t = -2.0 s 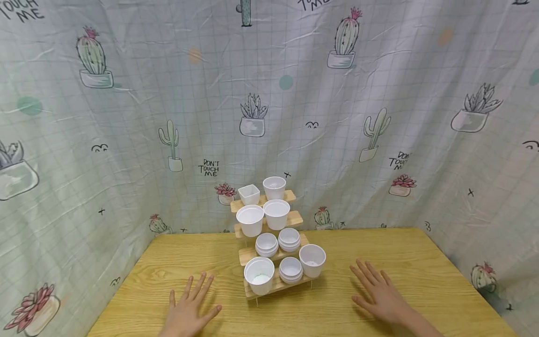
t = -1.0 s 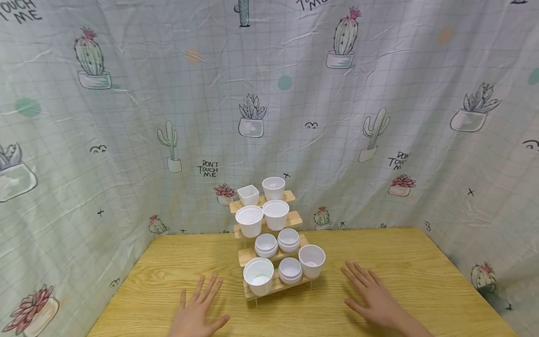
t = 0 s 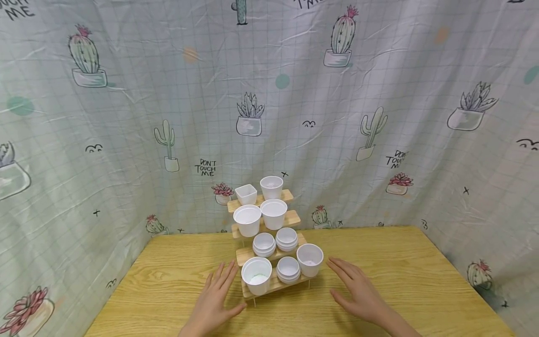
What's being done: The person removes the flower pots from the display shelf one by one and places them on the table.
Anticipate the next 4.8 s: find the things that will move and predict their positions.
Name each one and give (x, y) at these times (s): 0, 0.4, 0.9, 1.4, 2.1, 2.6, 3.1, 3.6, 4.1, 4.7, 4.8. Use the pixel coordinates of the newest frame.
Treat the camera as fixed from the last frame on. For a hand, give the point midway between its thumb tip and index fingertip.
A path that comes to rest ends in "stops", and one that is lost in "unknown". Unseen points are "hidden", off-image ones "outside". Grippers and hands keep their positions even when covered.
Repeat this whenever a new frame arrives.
white tapered flower pot: (310, 259) (310, 259) (310, 259) (310, 259) (308, 258) (308, 258) (309, 258) (311, 258) (317, 257) (330, 254) (332, 253)
left hand: (240, 286) (244, 282) (247, 278) stops
right hand: (328, 277) (323, 275) (311, 267) (303, 258) (301, 256) (300, 255) (300, 255) (303, 256) (309, 254) (322, 252) (324, 251)

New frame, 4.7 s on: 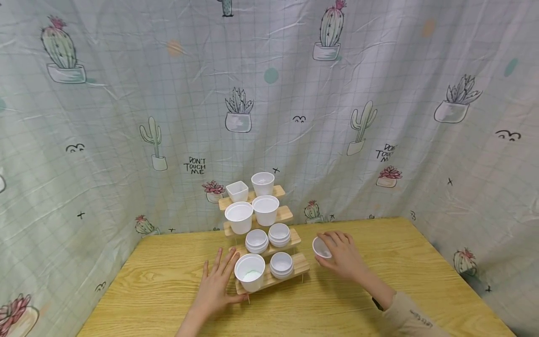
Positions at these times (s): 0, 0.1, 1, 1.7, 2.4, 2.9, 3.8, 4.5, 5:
white tapered flower pot: (323, 249) (324, 248) (332, 236) (328, 231) (324, 225) (323, 225) (326, 230) stops
right hand: (315, 247) (317, 246) (325, 234) (322, 229) (319, 223) (319, 223) (321, 227) stops

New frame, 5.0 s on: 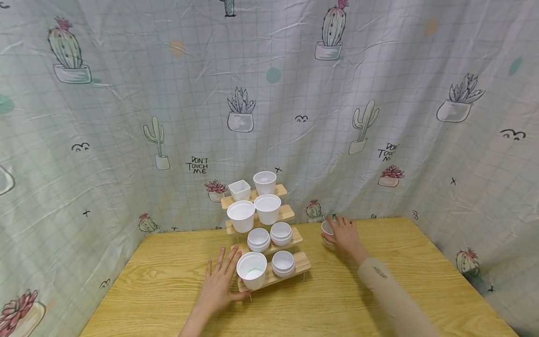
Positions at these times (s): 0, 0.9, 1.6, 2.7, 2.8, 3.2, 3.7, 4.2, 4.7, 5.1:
right hand: (323, 227) (328, 227) (320, 236) (299, 260) (297, 261) (290, 262) (281, 266) (275, 268) (270, 270) (269, 269)

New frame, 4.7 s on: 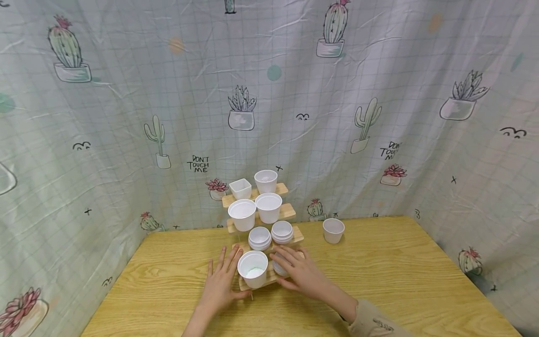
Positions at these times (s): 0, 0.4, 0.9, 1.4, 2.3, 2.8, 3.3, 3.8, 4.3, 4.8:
small round white pot: (282, 265) (282, 265) (282, 265) (283, 266) (284, 267) (289, 268) (295, 268) (303, 266) (309, 263) (315, 259)
right hand: (271, 269) (270, 268) (271, 270) (273, 271) (274, 273) (279, 274) (286, 273) (294, 271) (301, 268) (306, 264)

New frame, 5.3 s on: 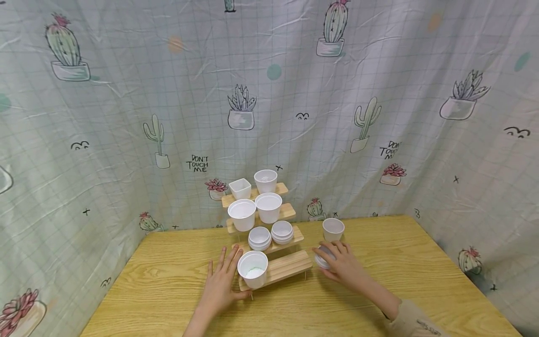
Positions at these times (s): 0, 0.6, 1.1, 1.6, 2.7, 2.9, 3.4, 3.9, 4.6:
small round white pot: (324, 256) (333, 253) (340, 249) (348, 243) (356, 234) (356, 232) stops
right hand: (315, 261) (324, 256) (332, 252) (340, 245) (350, 234) (350, 232) stops

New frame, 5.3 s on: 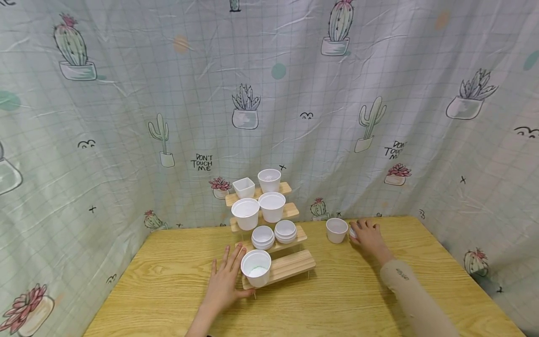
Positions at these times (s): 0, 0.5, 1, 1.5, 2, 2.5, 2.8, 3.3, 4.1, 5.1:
right hand: (350, 231) (349, 232) (350, 232) (355, 233) (351, 235) (338, 244) (333, 247) (323, 252) (296, 273) (265, 279)

